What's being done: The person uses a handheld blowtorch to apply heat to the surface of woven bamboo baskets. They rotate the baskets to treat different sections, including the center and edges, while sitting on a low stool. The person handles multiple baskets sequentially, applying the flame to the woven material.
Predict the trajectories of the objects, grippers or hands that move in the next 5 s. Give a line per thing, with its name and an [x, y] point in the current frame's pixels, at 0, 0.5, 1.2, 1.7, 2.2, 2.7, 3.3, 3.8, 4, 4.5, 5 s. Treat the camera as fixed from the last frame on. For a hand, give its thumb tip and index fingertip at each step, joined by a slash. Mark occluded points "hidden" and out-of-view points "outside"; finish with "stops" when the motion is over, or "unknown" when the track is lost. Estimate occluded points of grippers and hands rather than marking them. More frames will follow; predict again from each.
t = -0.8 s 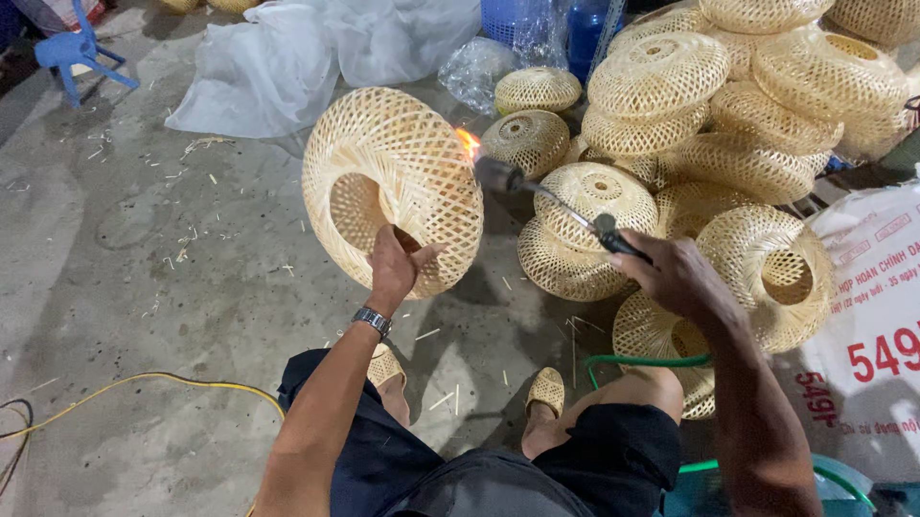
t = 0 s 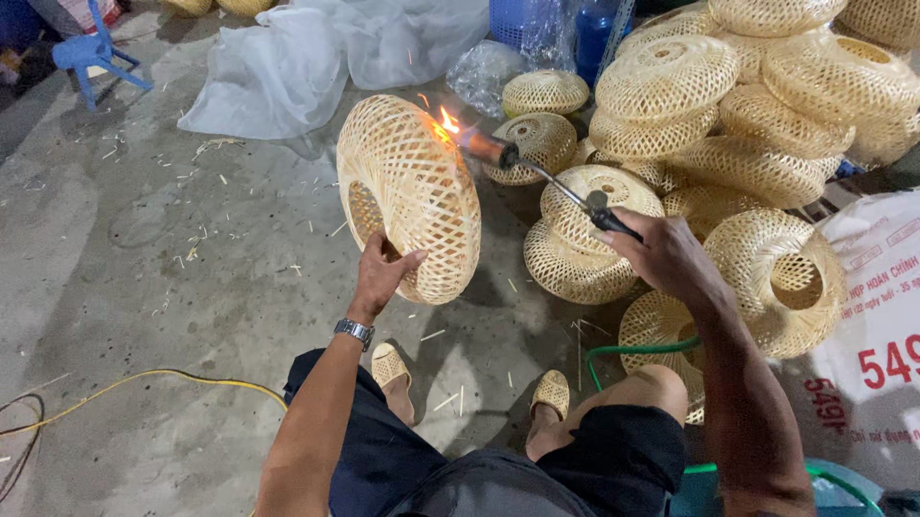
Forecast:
round woven bamboo basket: [410, 198] [415, 219] [389, 233] [368, 231] [345, 208] [359, 198] [315, 192] [302, 184] [306, 181] [305, 174] [338, 187]
gas blowtorch with green hose: [561, 187] [550, 185] [582, 159] [605, 169] [604, 182] [550, 200] [560, 224] [537, 236] [526, 253] [540, 232] [570, 193]
left hand: [422, 255]/[402, 237] [348, 233]/[380, 232] [316, 247]/[347, 231] [299, 253]/[332, 234] [300, 264]/[334, 241] [305, 237]/[343, 208] [266, 249]/[298, 210] [258, 239]/[284, 200] [259, 239]/[285, 202] [253, 234]/[287, 197] [274, 223]/[308, 189]
right hand: [603, 239]/[602, 220] [610, 234]/[599, 214] [656, 210]/[667, 230] [681, 212]/[687, 235] [672, 231]/[682, 251] [626, 246]/[619, 246] [615, 271]/[615, 275] [601, 282]/[587, 275] [599, 285]/[583, 273] [596, 271]/[580, 263] [621, 235]/[624, 257]

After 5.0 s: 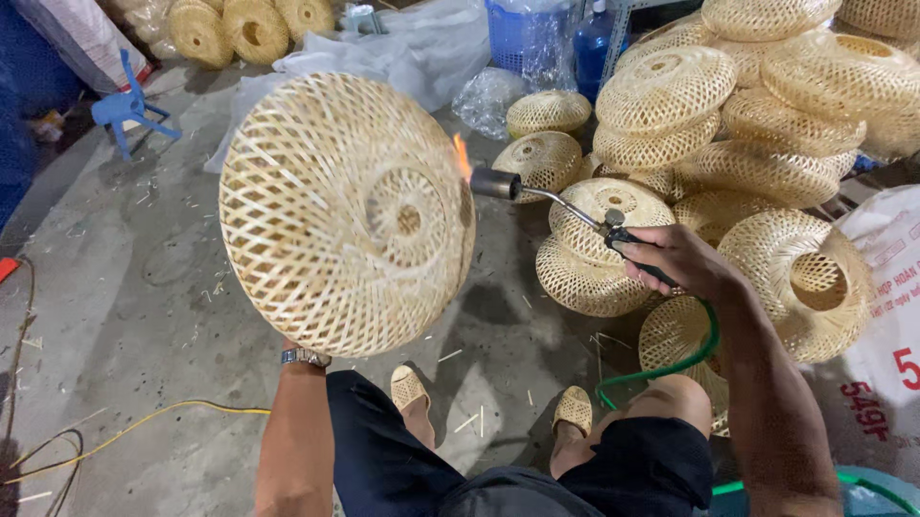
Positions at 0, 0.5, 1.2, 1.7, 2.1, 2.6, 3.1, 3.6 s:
round woven bamboo basket: [346, 214] [404, 233] [378, 214] [344, 193] [359, 200] [379, 219] [363, 217] [338, 208]
gas blowtorch with green hose: [569, 208] [565, 171] [560, 238] [554, 265] [541, 240] [534, 179] [521, 239] [537, 253]
left hand: [288, 251]/[319, 218] [341, 253]/[362, 228] [318, 262]/[341, 240] [288, 250]/[319, 220] [293, 241]/[328, 215] [330, 250]/[338, 266] [322, 238]/[340, 239] [281, 239]/[319, 220]
right hand: [622, 246]/[628, 268] [632, 221]/[631, 240] [622, 278]/[612, 279] [613, 297]/[601, 289] [603, 279]/[588, 279] [597, 226]/[592, 239] [594, 269]/[581, 270] [603, 289]/[599, 300]

